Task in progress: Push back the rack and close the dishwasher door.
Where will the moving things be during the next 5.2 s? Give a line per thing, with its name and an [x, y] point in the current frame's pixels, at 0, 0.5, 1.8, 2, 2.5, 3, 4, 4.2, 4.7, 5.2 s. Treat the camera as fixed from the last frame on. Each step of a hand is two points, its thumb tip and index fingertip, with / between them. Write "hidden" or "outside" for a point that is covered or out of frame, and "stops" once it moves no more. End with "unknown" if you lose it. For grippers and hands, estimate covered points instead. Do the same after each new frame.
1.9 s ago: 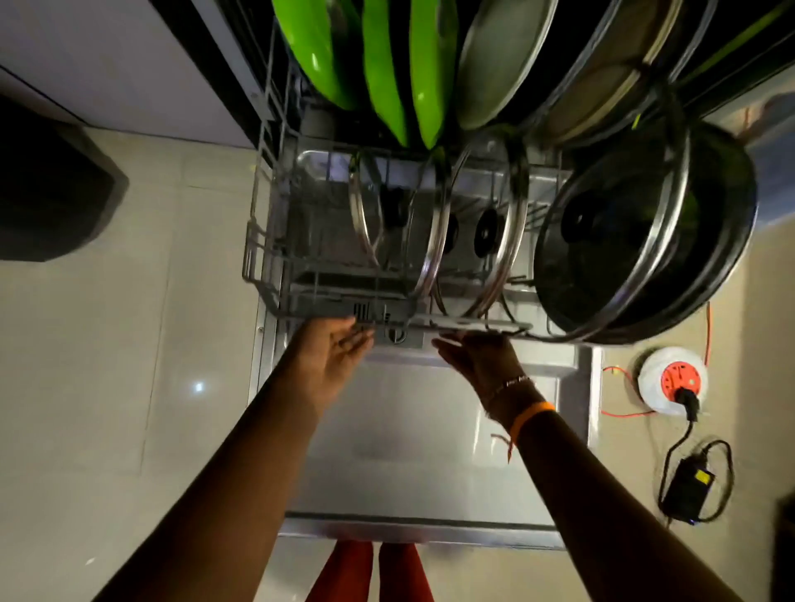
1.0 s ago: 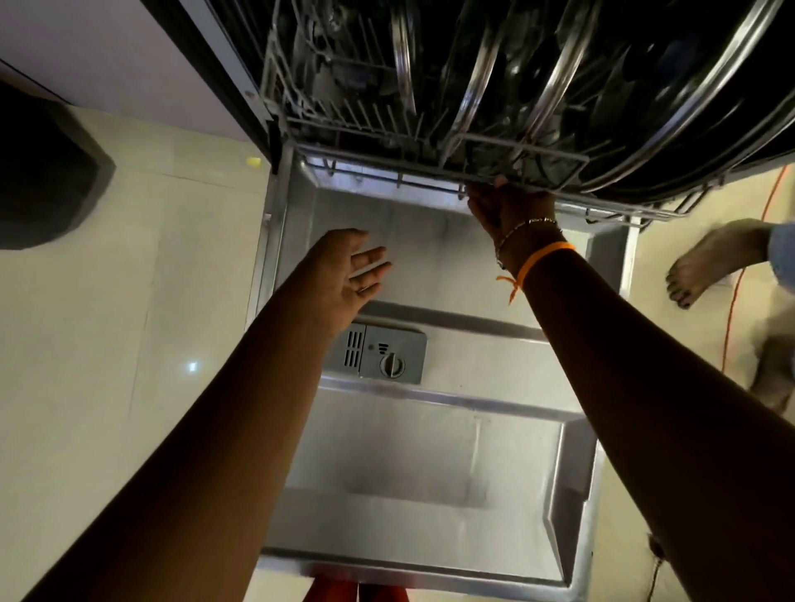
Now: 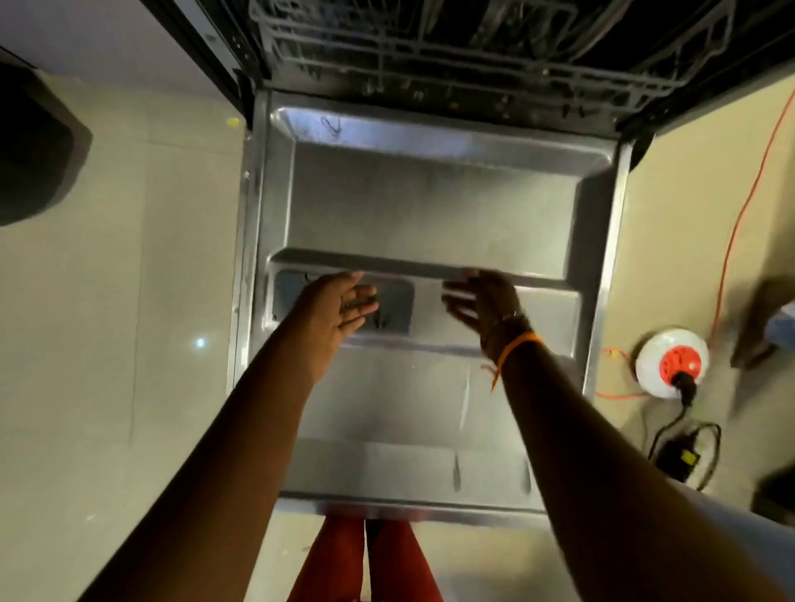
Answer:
steel dishwasher door: [429, 310] [429, 310] [426, 360] [435, 397] [538, 495] hidden hidden hidden hidden hidden
left hand: [357, 276]/[374, 274] [341, 460]/[344, 454] [311, 548]/[315, 508] outside/[299, 556] unknown
right hand: [469, 275]/[455, 272] [459, 517]/[451, 520] [449, 551]/[445, 535] outside/[459, 599] outside unknown

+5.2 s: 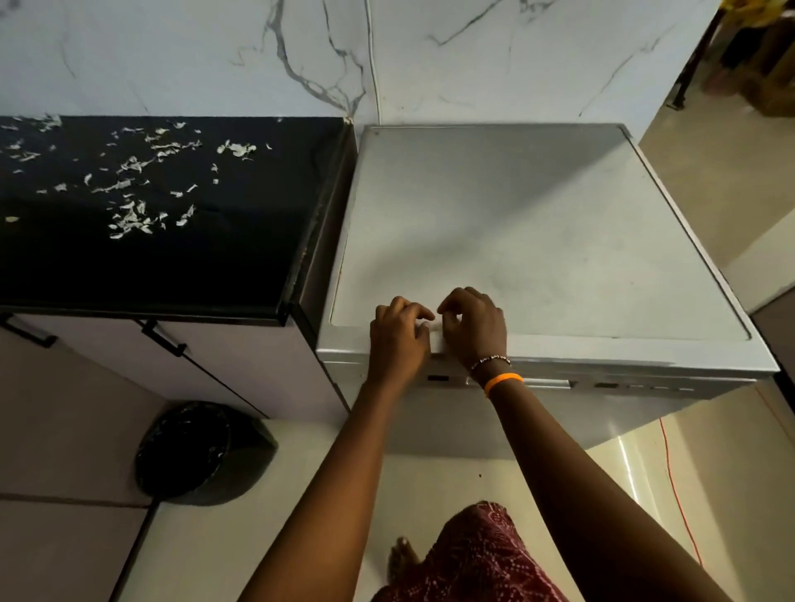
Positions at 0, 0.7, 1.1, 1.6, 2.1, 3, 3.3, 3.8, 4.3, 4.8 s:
left hand: [422, 318]/[429, 311] [354, 91]/[355, 78] [368, 66]/[364, 51] [387, 121]/[381, 94] [337, 276]/[347, 248] [317, 434]/[326, 416] [330, 434]/[333, 415] [336, 462]/[333, 426] [371, 492]/[365, 433] [379, 499]/[373, 439]
right hand: [452, 311]/[444, 311] [377, 47]/[368, 21] outside [380, 120]/[373, 86] [364, 287]/[359, 275] [383, 390]/[369, 337] [385, 382]/[368, 333] [383, 425]/[369, 369] [400, 471]/[420, 422] [415, 477]/[439, 425]

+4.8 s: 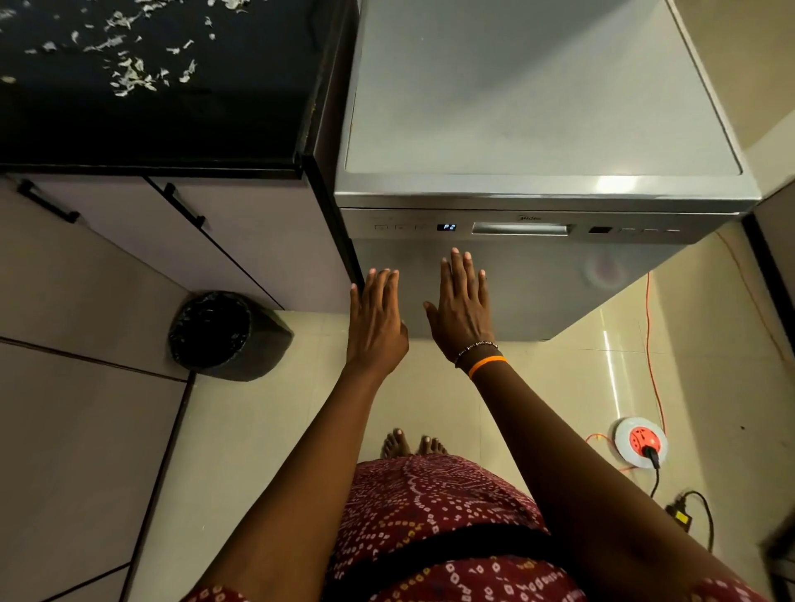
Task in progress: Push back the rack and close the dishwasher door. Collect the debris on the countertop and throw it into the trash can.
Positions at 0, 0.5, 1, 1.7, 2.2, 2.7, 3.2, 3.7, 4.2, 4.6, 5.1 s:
pale garlic peel debris: [137, 43] [137, 43] [137, 43] [137, 43] [120, 31] [128, 31] [133, 43] [112, 36] [87, 52] [102, 47] [82, 57]
left hand: [396, 315]/[390, 265] [360, 302]/[336, 257] [232, 217]/[192, 176] [127, 132]/[62, 112] [140, 72]/[84, 43] [142, 52]/[92, 17] [142, 50]/[93, 14] [37, 20]/[21, 22] outside [44, 70]/outside [84, 68]/[7, 55]
right hand: [427, 299]/[448, 256] [391, 289]/[407, 245] [259, 179]/[258, 133] [164, 96]/[212, 55] [155, 7]/outside outside [116, 12]/[129, 10] [68, 54]/[121, 26] [16, 92]/outside [89, 25]/[98, 6] [78, 19]/outside

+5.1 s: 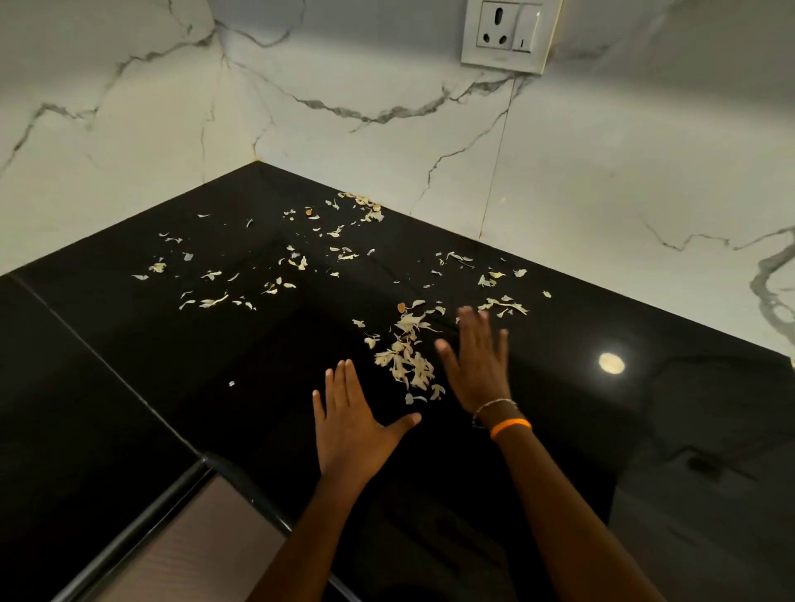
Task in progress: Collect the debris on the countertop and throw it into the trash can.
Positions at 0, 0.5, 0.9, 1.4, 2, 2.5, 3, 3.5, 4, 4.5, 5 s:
pale garlic peel debris: [407, 351] [409, 342] [410, 344] [408, 336] [411, 342] [394, 348] [350, 309] [350, 307] [345, 308] [274, 306] [269, 298]
left hand: [420, 406]/[344, 352] [427, 373]/[360, 307] [427, 374]/[365, 307] [412, 348]/[365, 306] [401, 339]/[365, 306] [370, 325]/[362, 304] [244, 348]/[224, 320] [200, 343]/[165, 324] [275, 366]/[255, 317] [237, 350]/[226, 314] [252, 339]/[194, 287]
right hand: [439, 336]/[463, 307] [438, 305]/[461, 284] [502, 283]/[531, 267] [403, 318]/[404, 295] [407, 279]/[411, 260] [387, 404]/[445, 346] [338, 325]/[376, 277] [244, 409]/[230, 380] [371, 308]/[409, 293] [288, 354]/[345, 311] [331, 290]/[365, 269]

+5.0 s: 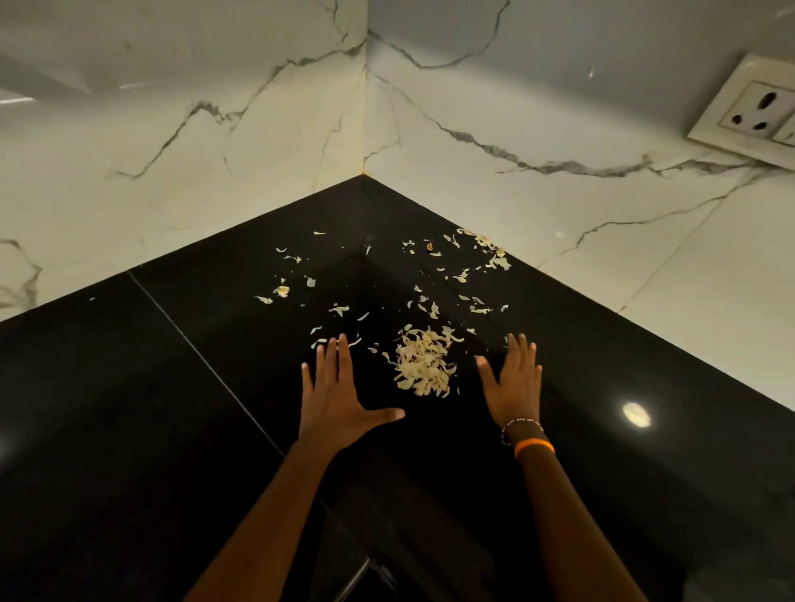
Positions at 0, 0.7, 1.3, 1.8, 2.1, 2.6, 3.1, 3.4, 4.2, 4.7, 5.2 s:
pale garlic peel debris: [424, 360] [416, 359] [416, 371] [417, 352] [418, 358] [417, 366] [417, 371] [413, 340] [417, 356] [410, 334] [399, 353]
left hand: [407, 407]/[339, 332] [418, 387]/[369, 305] [411, 305]/[389, 264] [410, 304]/[388, 263] [411, 305]/[386, 262] [411, 305]/[385, 261] [411, 303]/[385, 260] [410, 303]/[382, 260] [394, 278]/[372, 262] [384, 275]/[353, 259] [370, 307]/[354, 292]
right hand: [480, 356]/[513, 334] [478, 295]/[505, 291] [471, 262]/[494, 245] [450, 267]/[455, 246] [417, 273]/[422, 252] [443, 249]/[443, 235] [444, 238]/[451, 226] [427, 259]/[413, 252] [402, 239]/[402, 230] [423, 282]/[413, 284] [413, 331]/[419, 310]

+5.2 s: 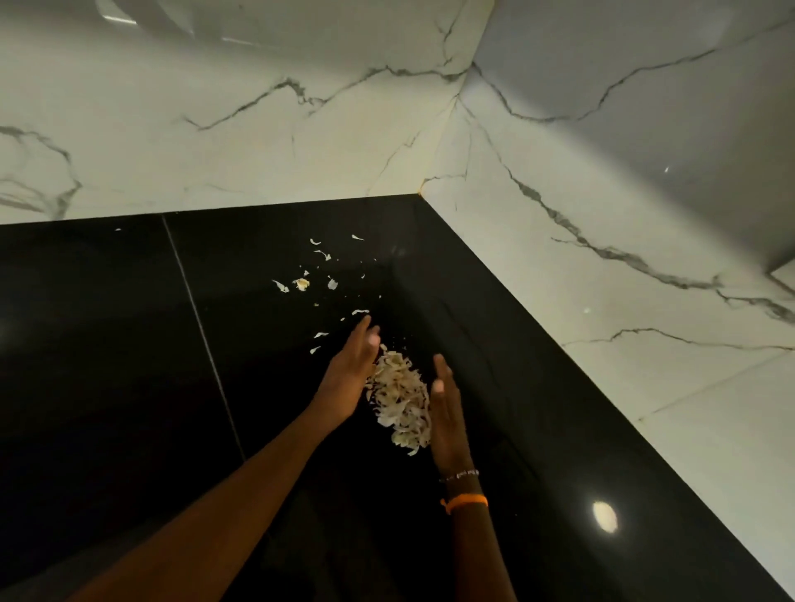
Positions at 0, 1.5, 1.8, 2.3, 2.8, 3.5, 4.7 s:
pale garlic peel debris: [400, 397] [388, 362] [395, 361] [384, 364] [404, 358] [417, 350] [406, 370]
left hand: [385, 336]/[374, 313] [227, 314]/[207, 278] [254, 331]/[241, 289] [282, 353]/[277, 312] [290, 343]/[284, 302] [303, 319]/[295, 280] [350, 329]/[318, 279]
right hand: [421, 376]/[432, 354] [242, 294]/[257, 261] [292, 296]/[332, 272] [288, 423]/[310, 388] [309, 345]/[336, 329] [306, 257]/[325, 234] [359, 290]/[353, 276]

